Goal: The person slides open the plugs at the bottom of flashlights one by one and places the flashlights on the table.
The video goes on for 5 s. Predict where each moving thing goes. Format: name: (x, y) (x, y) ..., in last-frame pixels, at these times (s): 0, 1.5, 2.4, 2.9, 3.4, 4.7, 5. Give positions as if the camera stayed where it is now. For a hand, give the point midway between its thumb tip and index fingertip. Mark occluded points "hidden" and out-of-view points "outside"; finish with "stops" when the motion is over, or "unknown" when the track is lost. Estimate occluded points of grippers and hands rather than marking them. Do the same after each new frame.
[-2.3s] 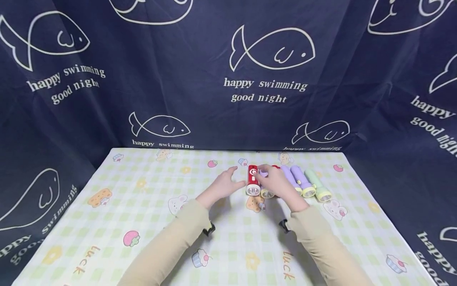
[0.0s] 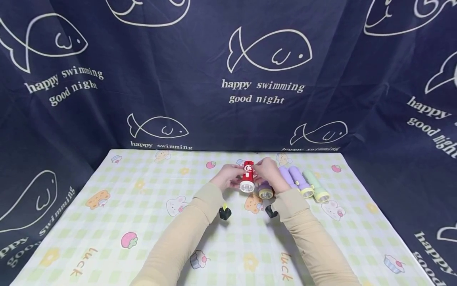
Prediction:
red flashlight with white emblem: (248, 176) (242, 179) (240, 184) (239, 186) stops
left hand: (250, 172) (244, 171) (242, 176) (243, 173) (241, 176) stops
right hand: (258, 168) (251, 170) (248, 175) (247, 179) (245, 179) stops

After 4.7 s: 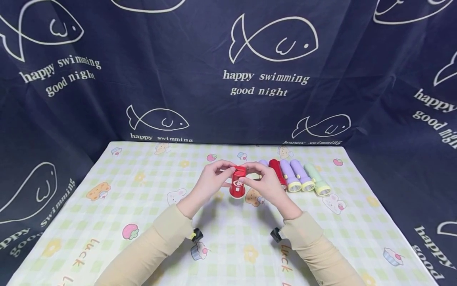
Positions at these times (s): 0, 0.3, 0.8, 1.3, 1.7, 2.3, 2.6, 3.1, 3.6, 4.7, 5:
right hand: (245, 174) (245, 175) (245, 174) (246, 174) (245, 175) (244, 176) (243, 177) (242, 177) (244, 172) (243, 162) (242, 162)

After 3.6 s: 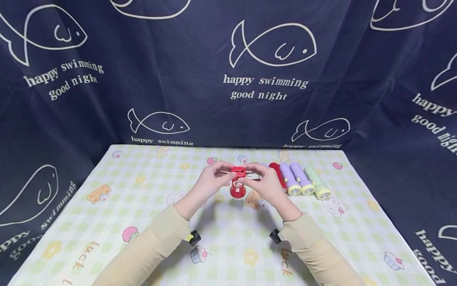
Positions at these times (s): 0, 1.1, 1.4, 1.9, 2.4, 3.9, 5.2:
red flashlight with white emblem: (238, 183) (235, 182) (234, 182) (231, 178) (227, 173) (207, 169) (182, 171)
left hand: (239, 171) (235, 175) (234, 175) (229, 171) (225, 167) (206, 169) (179, 171)
right hand: (244, 174) (243, 165) (242, 164) (241, 167) (237, 172) (215, 171) (189, 174)

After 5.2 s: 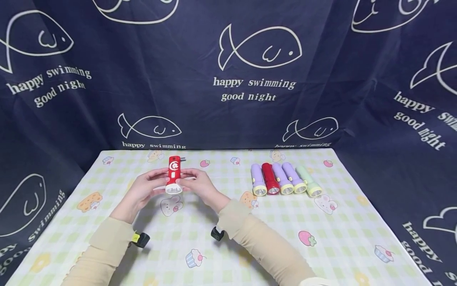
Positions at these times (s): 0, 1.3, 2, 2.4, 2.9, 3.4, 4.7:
red flashlight with white emblem: (174, 174) (169, 184) stops
left hand: (171, 174) (168, 183) (167, 184) (167, 183) (170, 180) (182, 174) (229, 173)
right hand: (182, 177) (175, 188) (175, 189) (178, 189) (185, 186) (200, 177) (250, 167)

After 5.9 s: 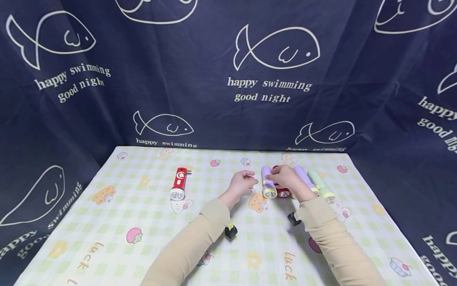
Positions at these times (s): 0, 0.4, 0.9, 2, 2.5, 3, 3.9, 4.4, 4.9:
purple flashlight with yellow rim: (268, 181) (268, 181) (267, 181) (266, 181) (265, 180) (263, 177) (258, 175) stops
right hand: (273, 175) (273, 175) (274, 175) (273, 176) (274, 172) (273, 170) (270, 169) stops

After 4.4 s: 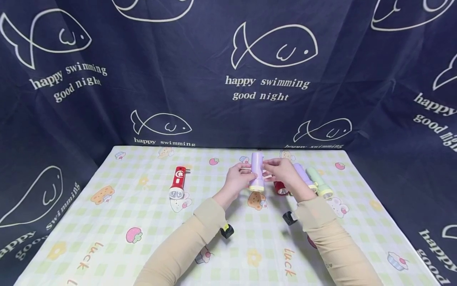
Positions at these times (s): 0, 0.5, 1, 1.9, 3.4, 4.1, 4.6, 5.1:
purple flashlight with yellow rim: (257, 172) (256, 175) (257, 176) (254, 179) (247, 181) (244, 184) stops
left hand: (259, 171) (259, 175) (259, 176) (255, 167) (250, 169) (247, 174) (243, 173) (243, 170)
right hand: (267, 166) (267, 165) (266, 165) (263, 167) (254, 170) (250, 174) stops

